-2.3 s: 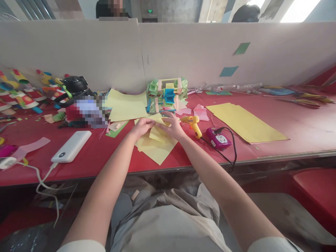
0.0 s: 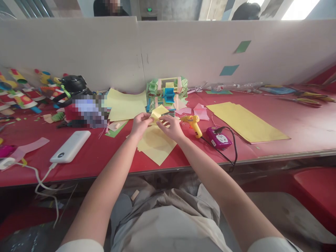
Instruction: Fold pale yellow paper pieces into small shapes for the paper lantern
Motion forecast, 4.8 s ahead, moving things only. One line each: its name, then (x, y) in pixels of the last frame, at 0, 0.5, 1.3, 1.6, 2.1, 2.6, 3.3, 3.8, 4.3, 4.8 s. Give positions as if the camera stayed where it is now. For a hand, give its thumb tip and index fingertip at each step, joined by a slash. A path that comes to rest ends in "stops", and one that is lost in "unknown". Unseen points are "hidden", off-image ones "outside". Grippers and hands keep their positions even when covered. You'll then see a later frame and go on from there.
left hand: (155, 118)/(152, 117) (161, 126)/(158, 120) (158, 119)/(158, 121) (160, 120)/(159, 122) (158, 120)/(158, 122) (157, 120)/(157, 121) (155, 116)/(156, 118) (150, 113)/(150, 116) (152, 113)/(151, 116) (149, 114)/(149, 115)

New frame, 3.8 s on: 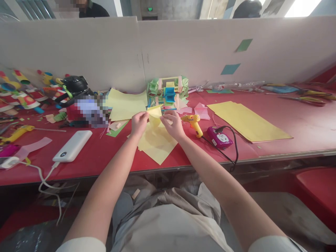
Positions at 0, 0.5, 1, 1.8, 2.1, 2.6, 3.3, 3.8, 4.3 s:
left hand: (150, 112)/(151, 116) (152, 113)/(152, 116) (149, 114)/(149, 115) (149, 114)/(149, 114) (150, 114)/(149, 115) (149, 114)/(150, 115) (152, 113)/(151, 116) (155, 119)/(154, 118) (155, 115)/(151, 119)

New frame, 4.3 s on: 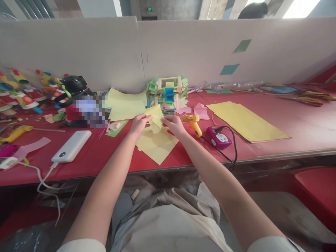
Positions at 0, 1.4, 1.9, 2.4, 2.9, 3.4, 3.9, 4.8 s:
small pale yellow paper piece: (155, 117) (156, 121) (154, 121) (154, 121) (158, 122) (156, 124) (153, 125) (157, 123)
left hand: (154, 115)/(150, 120) (159, 121)/(157, 119) (157, 121)/(154, 121) (156, 122)/(156, 119) (154, 117)/(153, 111) (156, 119)/(154, 119) (152, 115)/(151, 116) (162, 122)/(159, 113)
right hand: (160, 118)/(160, 121) (158, 121)/(163, 125) (159, 119)/(163, 124) (164, 115)/(161, 118) (163, 118)/(164, 113) (160, 120)/(160, 119) (163, 122)/(157, 119) (159, 118)/(161, 120)

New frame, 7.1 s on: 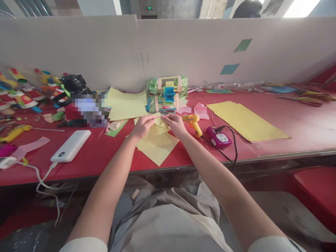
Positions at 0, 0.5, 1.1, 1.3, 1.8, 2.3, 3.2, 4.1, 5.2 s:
right hand: (161, 115)/(164, 121) (160, 118)/(160, 112) (156, 123)/(157, 122) (156, 122)/(158, 123) (158, 121)/(158, 122) (158, 121)/(159, 122) (158, 120)/(159, 122) (157, 121)/(159, 122) (160, 117)/(166, 122)

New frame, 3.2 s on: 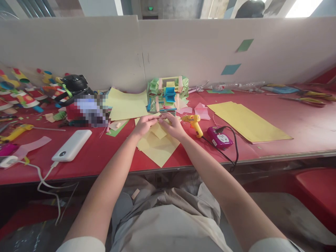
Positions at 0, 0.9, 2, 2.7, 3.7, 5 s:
right hand: (159, 120)/(160, 122) (158, 121)/(159, 122) (161, 117)/(167, 123) (161, 117)/(165, 118) (164, 113)/(164, 119) (162, 116)/(162, 122)

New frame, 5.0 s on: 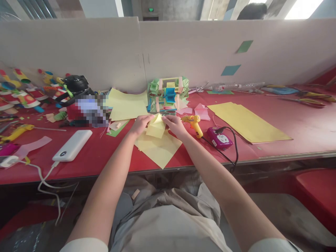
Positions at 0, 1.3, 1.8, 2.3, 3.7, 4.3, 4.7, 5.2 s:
small pale yellow paper piece: (156, 127) (161, 120) (158, 124) (157, 129) (156, 127) (157, 125) (158, 118) (158, 116)
left hand: (155, 115)/(153, 123) (163, 122)/(165, 116) (160, 117)/(159, 118) (160, 119)/(156, 116) (158, 119)/(155, 117) (157, 117)/(153, 117) (158, 116)/(155, 116) (157, 116)/(151, 113)
right hand: (162, 116)/(162, 123) (163, 116)/(159, 115) (161, 117)/(156, 117) (161, 118)/(158, 119) (162, 117)/(162, 120) (162, 116)/(162, 118) (165, 113)/(163, 117) (163, 117)/(168, 114)

